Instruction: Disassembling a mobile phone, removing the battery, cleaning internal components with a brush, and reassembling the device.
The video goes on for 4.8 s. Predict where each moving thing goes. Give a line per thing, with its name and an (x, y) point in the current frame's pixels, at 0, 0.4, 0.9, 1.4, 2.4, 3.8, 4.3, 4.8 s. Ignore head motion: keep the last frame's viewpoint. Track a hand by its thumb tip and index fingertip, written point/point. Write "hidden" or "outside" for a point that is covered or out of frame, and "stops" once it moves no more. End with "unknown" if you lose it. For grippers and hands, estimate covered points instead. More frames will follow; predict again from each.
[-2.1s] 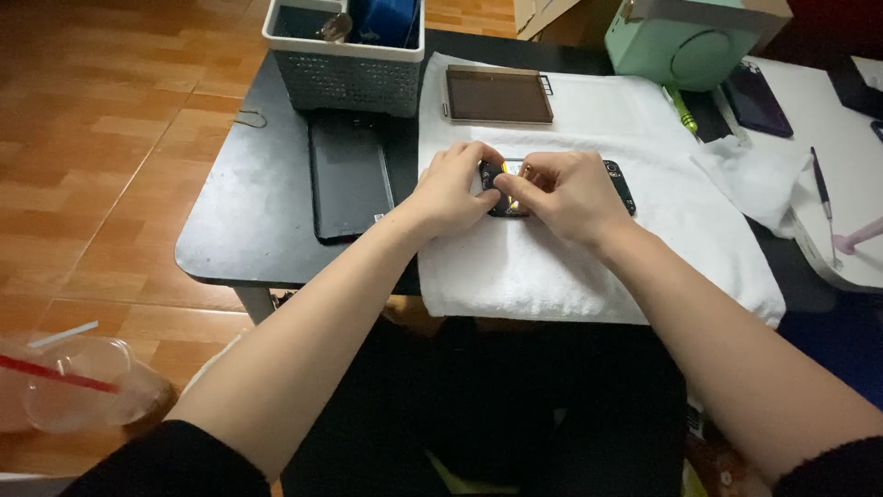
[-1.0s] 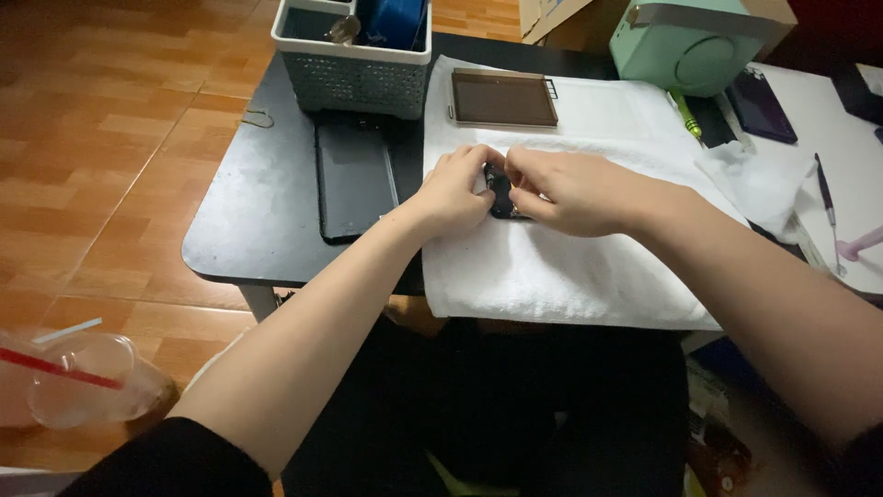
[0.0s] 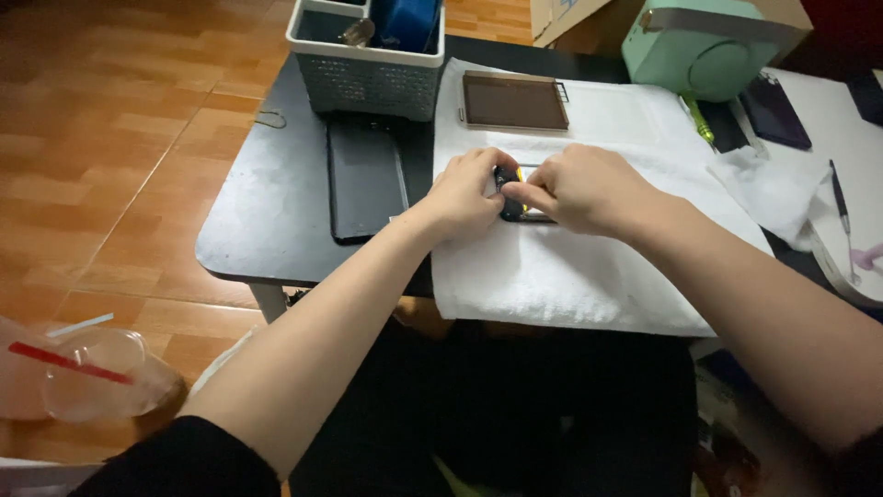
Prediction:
small metal precision screwdriver: hidden hidden hidden hidden (616, 163) (618, 170) (605, 150) (546, 145)
left hand: (499, 200)/(513, 170) (497, 201)/(510, 170) (497, 201)/(509, 174) (497, 200)/(512, 172) (463, 130)/(476, 115) (473, 120)/(484, 93) (520, 154)/(524, 140) (517, 167)/(517, 148)
right hand: (517, 187)/(555, 216) (527, 202)/(534, 196) (515, 207)/(534, 204) (525, 208)/(541, 201) (586, 178)/(602, 149) (592, 174)/(600, 167) (587, 142)/(578, 155) (533, 129)/(534, 146)

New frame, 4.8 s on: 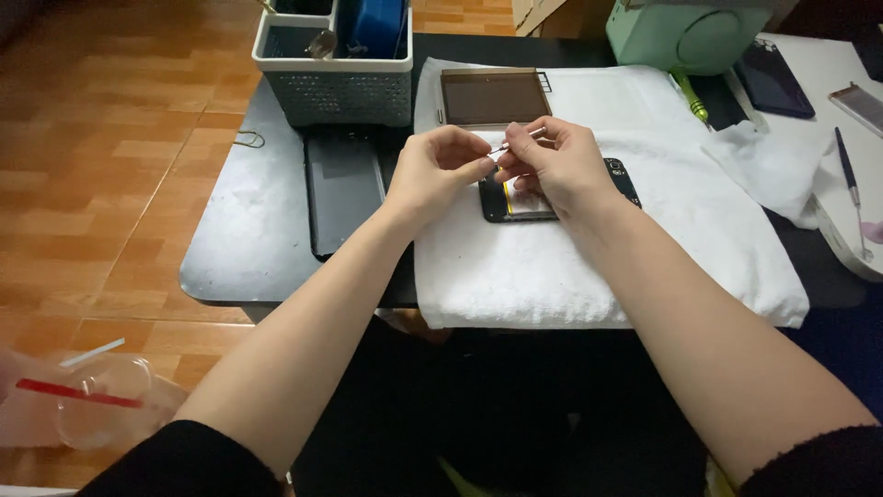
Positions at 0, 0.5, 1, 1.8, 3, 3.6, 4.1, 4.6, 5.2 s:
small metal precision screwdriver: (519, 141) (516, 142) (546, 129) (695, 154) (666, 152) (656, 148) (650, 153) (642, 163) (638, 170)
left hand: (493, 165)/(493, 146) (495, 167)/(493, 149) (517, 147)/(513, 129) (646, 174)/(635, 138) (600, 180)/(585, 160) stops
right hand: (503, 126)/(508, 143) (497, 130)/(501, 151) (530, 110)/(527, 139) (674, 139)/(673, 161) (638, 144)/(642, 169) (633, 138)/(639, 162) (626, 151)/(636, 166) (619, 142)/(643, 183) (632, 149)/(644, 173)

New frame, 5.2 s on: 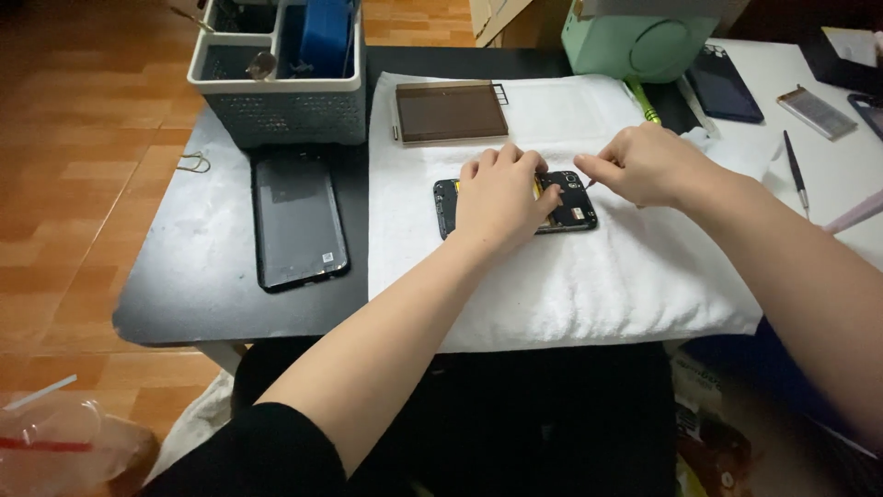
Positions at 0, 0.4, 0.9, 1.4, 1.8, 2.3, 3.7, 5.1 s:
small metal precision screwdriver: (595, 179) (590, 181) (587, 184) (596, 166) (603, 149) (573, 178) (571, 177) (513, 158)
left hand: (555, 190)/(540, 173) (554, 191)/(540, 173) (556, 193)/(540, 174) (553, 192)/(536, 175) (407, 123)/(416, 114) (419, 140)/(420, 132) (438, 132)/(438, 131) (484, 163)/(465, 156)
right hand: (587, 159)/(602, 183) (595, 168)/(599, 173) (596, 174)/(596, 171) (578, 181)/(596, 178) (590, 155)/(590, 159) (549, 185)/(556, 171) (540, 181)/(557, 186) (486, 137)/(494, 160)

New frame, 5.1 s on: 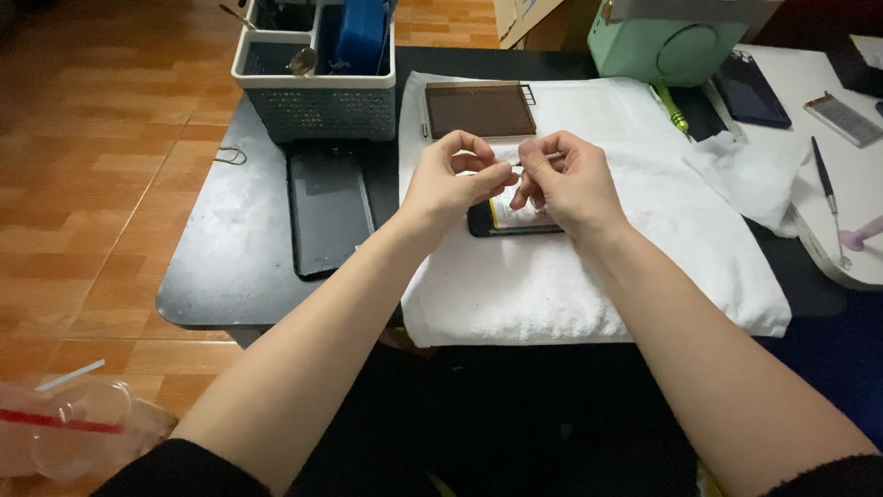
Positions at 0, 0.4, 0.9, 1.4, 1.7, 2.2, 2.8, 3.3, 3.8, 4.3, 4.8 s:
small metal precision screwdriver: (541, 160) (544, 158) (536, 153) (536, 154) (530, 152) (514, 149) (483, 174) (479, 175) hidden hidden hidden
left hand: (512, 165)/(494, 157) (512, 165)/(494, 157) (507, 163)/(485, 154) (504, 162)/(482, 153) (503, 161)/(478, 151) (495, 165)/(468, 145) (461, 195)/(465, 170) (472, 225)/(468, 175) (471, 223)/(469, 175) (471, 221)/(463, 171) (469, 222)/(461, 175)
right hand: (515, 139)/(522, 162) (523, 132)/(525, 156) (538, 134)/(526, 151) (536, 134)/(523, 152) (529, 132)/(517, 151) (510, 128)/(502, 149) (461, 182)/(464, 191) (463, 184)/(465, 194) (459, 172)/(478, 188) (453, 177)/(495, 203) (455, 176)/(502, 206)

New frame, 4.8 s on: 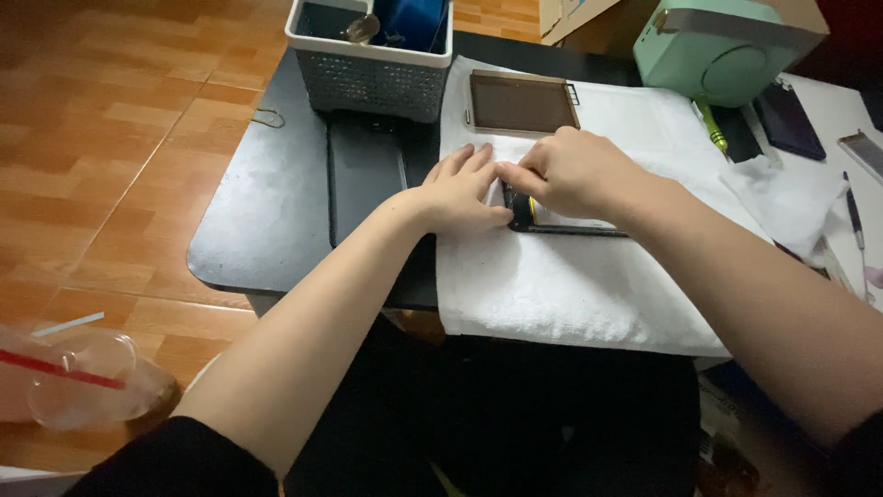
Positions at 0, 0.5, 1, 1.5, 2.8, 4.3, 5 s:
small metal precision screwdriver: hidden hidden hidden hidden (630, 186) (564, 162) (570, 162)
left hand: (507, 214)/(501, 165) (507, 215)/(505, 163) (508, 215)/(508, 165) (510, 216)/(506, 167) (482, 122)/(479, 114) (534, 173)/(529, 159) (539, 176)/(534, 163)
right hand: (505, 165)/(549, 200) (508, 176)/(533, 195) (523, 184)/(533, 184) (504, 181)/(518, 187) (621, 182)/(617, 185) (556, 148)/(549, 158) (560, 145)/(551, 162)

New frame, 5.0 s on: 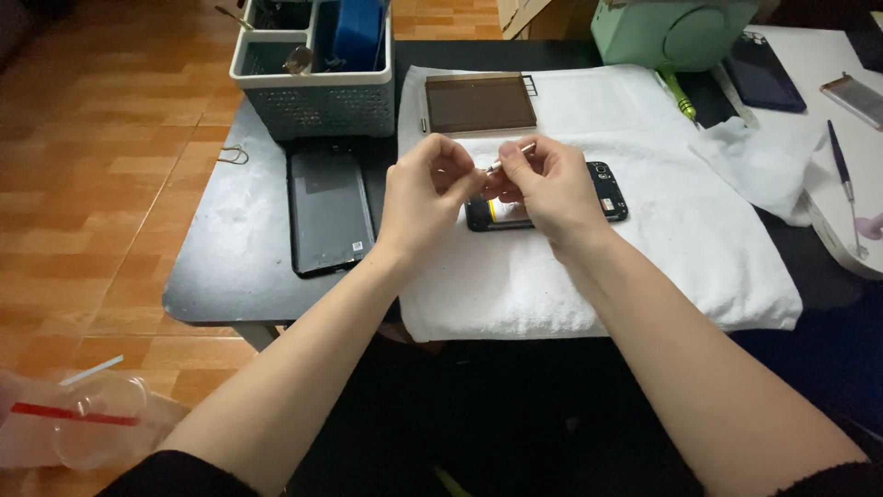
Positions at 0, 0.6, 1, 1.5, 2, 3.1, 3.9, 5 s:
small metal precision screwdriver: (510, 157) (497, 145) (476, 160) (470, 163) hidden hidden hidden hidden
left hand: (483, 176)/(475, 164) (451, 149)/(443, 137) (476, 204)/(459, 159) (475, 205)/(464, 171) (475, 207)/(460, 172) (474, 209)/(458, 174) (474, 210)/(458, 178) (549, 176)/(525, 143)
right hand: (497, 143)/(493, 160) (471, 137)/(472, 155) (458, 162)/(466, 173) (453, 165)/(461, 173) (448, 160)/(469, 168) (456, 170)/(460, 170) (463, 174)/(459, 171) (624, 101)/(600, 106)

